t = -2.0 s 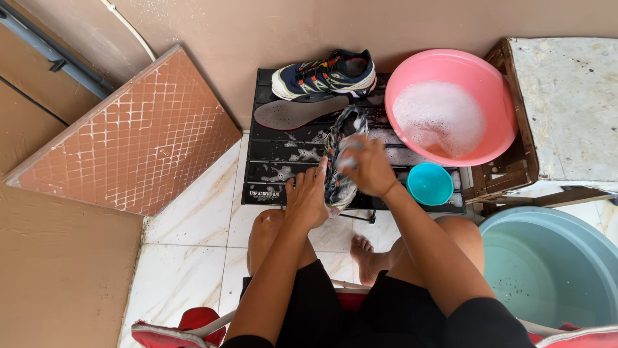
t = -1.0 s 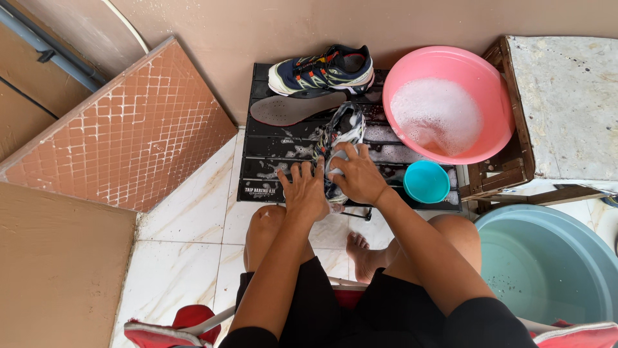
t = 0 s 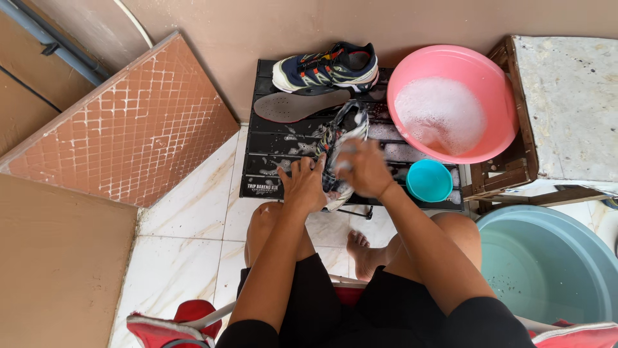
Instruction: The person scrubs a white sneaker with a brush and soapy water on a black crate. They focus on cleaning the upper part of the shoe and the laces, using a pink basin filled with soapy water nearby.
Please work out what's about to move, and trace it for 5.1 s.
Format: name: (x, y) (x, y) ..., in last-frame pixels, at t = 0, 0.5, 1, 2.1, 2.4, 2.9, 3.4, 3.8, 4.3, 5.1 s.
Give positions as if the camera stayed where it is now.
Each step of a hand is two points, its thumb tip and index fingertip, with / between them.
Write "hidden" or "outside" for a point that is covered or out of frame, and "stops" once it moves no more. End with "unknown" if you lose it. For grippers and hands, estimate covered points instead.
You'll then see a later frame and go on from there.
small grey-blue scrub brush: (343, 160) (359, 148) (353, 150) (343, 168) (341, 172) (339, 174) (357, 152) (342, 175) (338, 173) (341, 179)
left hand: (333, 192)/(322, 155) (333, 192)/(323, 155) (337, 193)/(323, 155) (334, 194)/(324, 154) (334, 188)/(323, 155) (335, 202)/(323, 155) (340, 204)/(324, 154) (338, 208)/(325, 156) (328, 205)/(322, 156) (326, 212)/(324, 159)
right hand: (335, 171)/(337, 168) (352, 149)/(361, 144) (346, 157)/(352, 151) (338, 176)/(338, 169) (334, 185)/(333, 177) (331, 190)/(330, 181) (348, 159)/(353, 153) (335, 187)/(333, 177) (333, 185)/(336, 167) (330, 192)/(336, 175)

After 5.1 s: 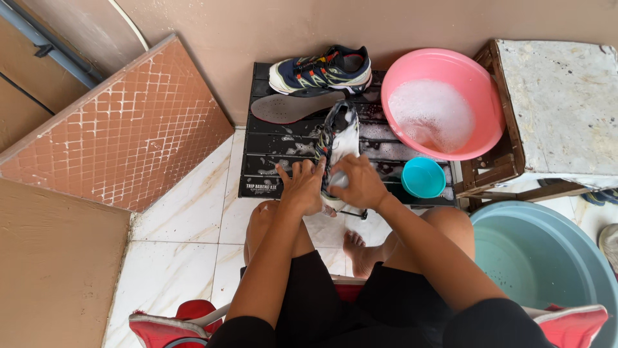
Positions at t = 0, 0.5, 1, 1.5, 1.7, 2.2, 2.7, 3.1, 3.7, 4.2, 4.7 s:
small grey-blue scrub brush: (339, 178) (338, 175) (336, 178) (339, 182) (340, 181) (342, 182) (340, 184) (357, 164) (341, 182) (351, 165) (350, 163)
right hand: (329, 191)/(334, 174) (332, 187)/(334, 169) (328, 189)/(330, 173) (331, 197)/(328, 181) (334, 195)/(331, 180) (333, 195)/(332, 182) (334, 198)/(330, 183) (349, 176)/(354, 161) (334, 196)/(329, 181) (343, 174)/(343, 156) (344, 172)/(344, 154)

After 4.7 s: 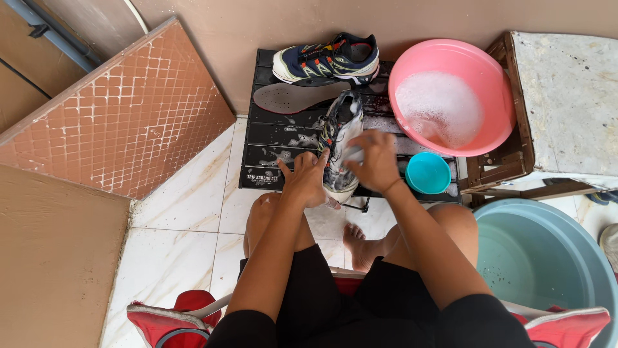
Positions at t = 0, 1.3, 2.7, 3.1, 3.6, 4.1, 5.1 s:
small grey-blue scrub brush: (353, 156) (343, 164) (347, 153) (350, 139) (350, 136) (349, 137) (341, 150)
left hand: (326, 200)/(327, 150) (332, 205)/(327, 152) (337, 198)/(329, 149) (341, 200)/(327, 146) (343, 201)/(328, 146) (343, 201)/(327, 146) (340, 197)/(328, 146)
right hand: (347, 164)/(348, 146) (340, 176)/(342, 165) (339, 160)/(347, 149) (344, 144)/(352, 133) (346, 146)/(352, 132) (341, 144)/(350, 134) (340, 161)/(340, 146)

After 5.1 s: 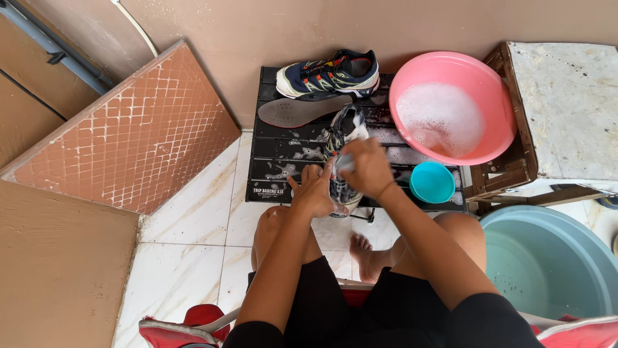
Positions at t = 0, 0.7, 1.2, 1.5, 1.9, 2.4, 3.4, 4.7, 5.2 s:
small grey-blue scrub brush: (345, 162) (359, 154) (359, 155) (348, 170) (354, 150) (349, 163) (347, 174) (355, 189) (359, 195)
right hand: (344, 173)/(344, 158) (354, 165)/(360, 147) (348, 158)/(362, 151) (348, 176)/(352, 160) (342, 156)/(354, 142) (342, 171)/(352, 157) (337, 187)/(337, 165) (347, 199)/(345, 183) (356, 209)/(344, 191)

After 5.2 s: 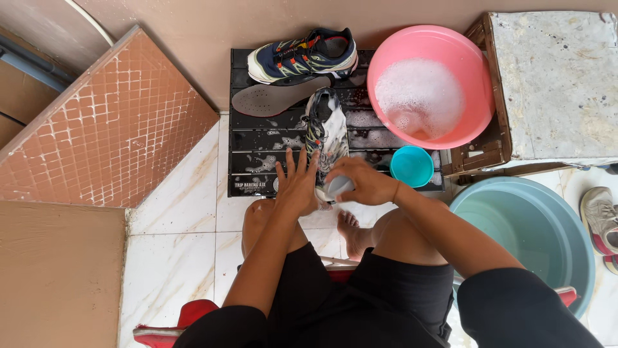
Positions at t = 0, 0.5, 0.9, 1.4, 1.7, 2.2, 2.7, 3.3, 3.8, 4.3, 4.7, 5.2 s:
small grey-blue scrub brush: (339, 186) (339, 181) (345, 163) (334, 177) (336, 172) (332, 171) (332, 175) (338, 165) (334, 176) (332, 180) (338, 167) (338, 149)
right hand: (336, 199)/(324, 182) (335, 195)/(327, 174) (342, 174)/(335, 155) (332, 188)/(322, 173) (333, 180)/(321, 166) (326, 184)/(324, 164) (328, 185)/(323, 168) (335, 174)/(327, 159) (330, 186)/(320, 171) (327, 188)/(319, 174) (334, 178)/(327, 161) (337, 160)/(330, 140)

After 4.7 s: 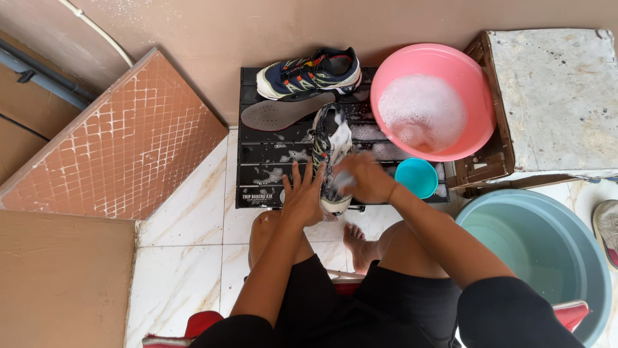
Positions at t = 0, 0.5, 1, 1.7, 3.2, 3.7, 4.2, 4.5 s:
small grey-blue scrub brush: (343, 180) (342, 163) (342, 178) (358, 169) (410, 135) (348, 180) (338, 181) (348, 161)
soapy white and navy sneaker: (333, 158) (334, 157) (333, 158) (335, 157) (334, 150) stops
left hand: (336, 219)/(323, 164) (337, 219)/(323, 164) (337, 219)/(323, 164) (337, 221)/(325, 163) (331, 210)/(321, 160) (326, 203)/(317, 157) (331, 204)/(317, 158) (337, 191)/(316, 157)
right hand: (339, 191)/(332, 174) (342, 174)/(335, 154) (340, 191)/(332, 175) (351, 175)/(351, 158) (405, 139)/(402, 128) (344, 192)/(331, 178) (333, 195)/(329, 172) (335, 169)/(339, 150)

